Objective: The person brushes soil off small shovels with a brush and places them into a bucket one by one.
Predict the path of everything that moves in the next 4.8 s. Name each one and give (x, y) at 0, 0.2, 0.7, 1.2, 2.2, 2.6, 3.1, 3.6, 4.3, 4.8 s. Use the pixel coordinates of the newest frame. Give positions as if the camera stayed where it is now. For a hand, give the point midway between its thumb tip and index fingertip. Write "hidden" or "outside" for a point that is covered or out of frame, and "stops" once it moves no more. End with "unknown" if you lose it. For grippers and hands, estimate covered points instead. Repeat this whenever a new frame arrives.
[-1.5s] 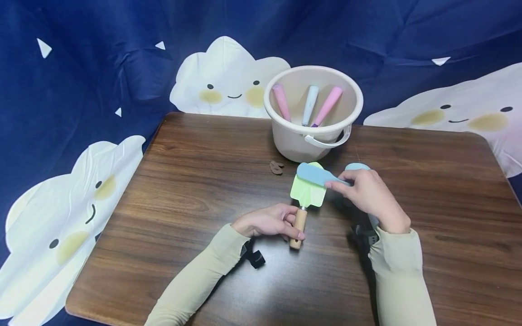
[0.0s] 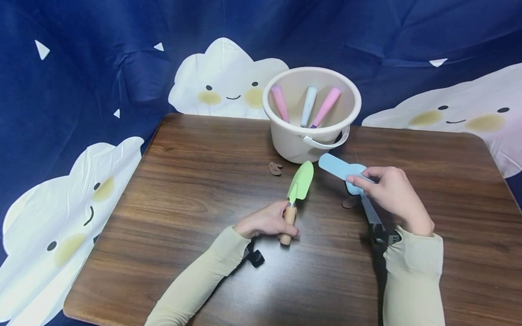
light blue brush: (346, 171) (341, 172) (314, 188) (323, 175) (320, 178) (340, 169) (321, 192) (338, 170) (330, 183) (329, 169)
left hand: (303, 228) (303, 226) (308, 221) (306, 223) (308, 221) (307, 223) (305, 219) (308, 222) (306, 217) (305, 216)
right hand: (359, 182) (354, 183) (328, 197) (335, 185) (332, 187) (349, 180) (336, 201) (348, 183) (340, 193) (339, 182)

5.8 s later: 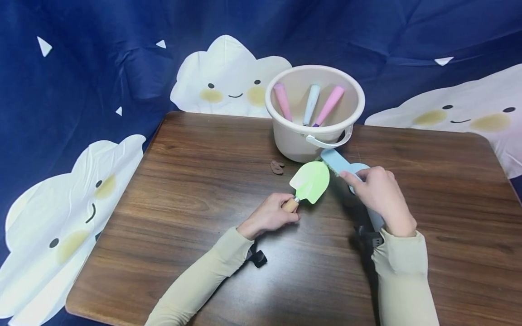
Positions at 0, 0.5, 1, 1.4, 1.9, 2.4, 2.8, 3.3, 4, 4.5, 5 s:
green shovel with wooden handle: (299, 197) (295, 197) (298, 194) (300, 196) (301, 199) (299, 197) (302, 204) (301, 210) (299, 138) (301, 139) (302, 130)
light blue brush: (344, 168) (321, 194) (344, 175) (321, 182) (331, 175) (330, 187) (336, 190) (362, 182) (381, 178) stops
left hand: (303, 217) (306, 214) (307, 213) (311, 216) (308, 219) (309, 216) (308, 223) (304, 228) (320, 158) (317, 137) (311, 125)
right hand: (355, 182) (339, 204) (357, 192) (333, 193) (344, 190) (347, 200) (351, 201) (375, 193) (393, 188) stops

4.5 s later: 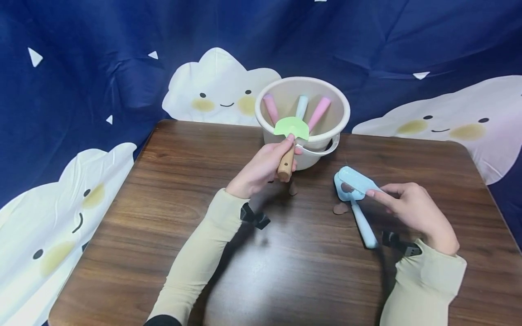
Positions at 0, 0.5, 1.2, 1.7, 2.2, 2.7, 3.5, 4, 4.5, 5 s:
green shovel with wooden handle: (290, 147) (291, 138) (298, 119) stops
light blue brush: (366, 186) (368, 185) (377, 170) (385, 172) (381, 175) (377, 176) (369, 173) (361, 175) (342, 183) (321, 194)
light blue shovel: (356, 206) (356, 206) (356, 206) (356, 206) (356, 206) (359, 207) (364, 222) (331, 229) (310, 213) (303, 207)
brown soil clump: (347, 187) (347, 187) (347, 187) (347, 187) (347, 187) (356, 188) (374, 205) (337, 208) (311, 191) (305, 181)
left hand: (304, 145) (298, 133) (322, 186) (363, 238) (374, 236) (374, 235) (355, 250) (337, 261) (322, 247) (317, 240)
right hand: (378, 194) (380, 194) (388, 183) (397, 184) (393, 188) (389, 189) (381, 185) (372, 187) (354, 193) (333, 203)

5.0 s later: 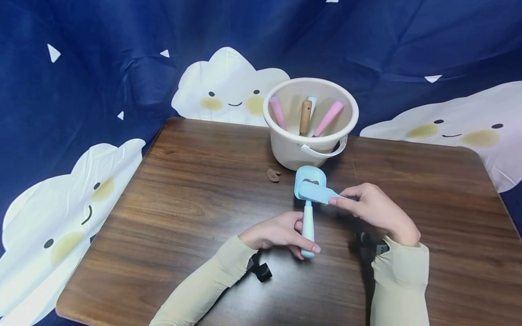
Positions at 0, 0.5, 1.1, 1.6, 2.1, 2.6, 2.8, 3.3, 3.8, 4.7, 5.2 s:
light blue brush: (327, 196) (324, 195) (328, 189) (338, 182) (330, 195) (344, 182) (342, 186) (330, 193) (332, 188) (341, 179) (333, 195)
light blue shovel: (308, 208) (309, 211) (311, 214) (312, 214) (311, 214) (314, 219) (312, 216) (309, 212) (311, 212) (311, 214) (307, 209)
left hand: (322, 242) (321, 245) (322, 247) (323, 248) (321, 249) (321, 253) (320, 250) (317, 247) (317, 247) (318, 249) (315, 243)
right hand: (339, 205) (334, 202) (337, 196) (348, 191) (339, 202) (353, 190) (352, 195) (342, 199) (343, 194) (352, 185) (345, 202)

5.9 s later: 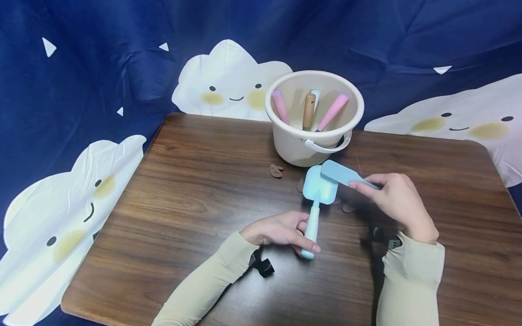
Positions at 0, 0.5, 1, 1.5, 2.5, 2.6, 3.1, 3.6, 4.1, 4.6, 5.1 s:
light blue brush: (349, 177) (336, 191) (346, 175) (333, 191) (351, 183) (346, 192) (349, 189) (357, 178) (362, 175) (367, 175) (369, 175)
light blue shovel: (315, 208) (313, 208) (316, 211) (316, 209) (314, 207) (312, 206) (314, 208) (315, 211) (312, 206) (305, 201) (308, 197)
left hand: (322, 243) (321, 243) (323, 246) (322, 244) (321, 242) (320, 241) (318, 242) (319, 244) (317, 238) (314, 233) (310, 226)
right hand: (361, 186) (347, 198) (357, 182) (344, 199) (362, 192) (361, 199) (361, 196) (369, 185) (373, 183) (378, 184) (379, 185)

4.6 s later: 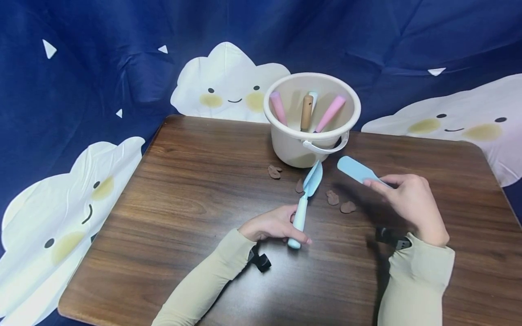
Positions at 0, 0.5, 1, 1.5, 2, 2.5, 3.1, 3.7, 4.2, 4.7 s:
light blue brush: (365, 175) (366, 175) (362, 176) (333, 184) (325, 190) (332, 183) (335, 182) (329, 185) (346, 172) (319, 193)
light blue shovel: (303, 201) (307, 197) (316, 201) (316, 200) (316, 205) (314, 206) (312, 206) (310, 207) (312, 209) (307, 207)
left hand: (313, 233) (309, 226) (307, 222) (319, 217) (323, 223) (319, 228) stops
right hand: (375, 184) (377, 185) (373, 186) (346, 194) (338, 200) (342, 192) (347, 192) (340, 192) (356, 183) (331, 199)

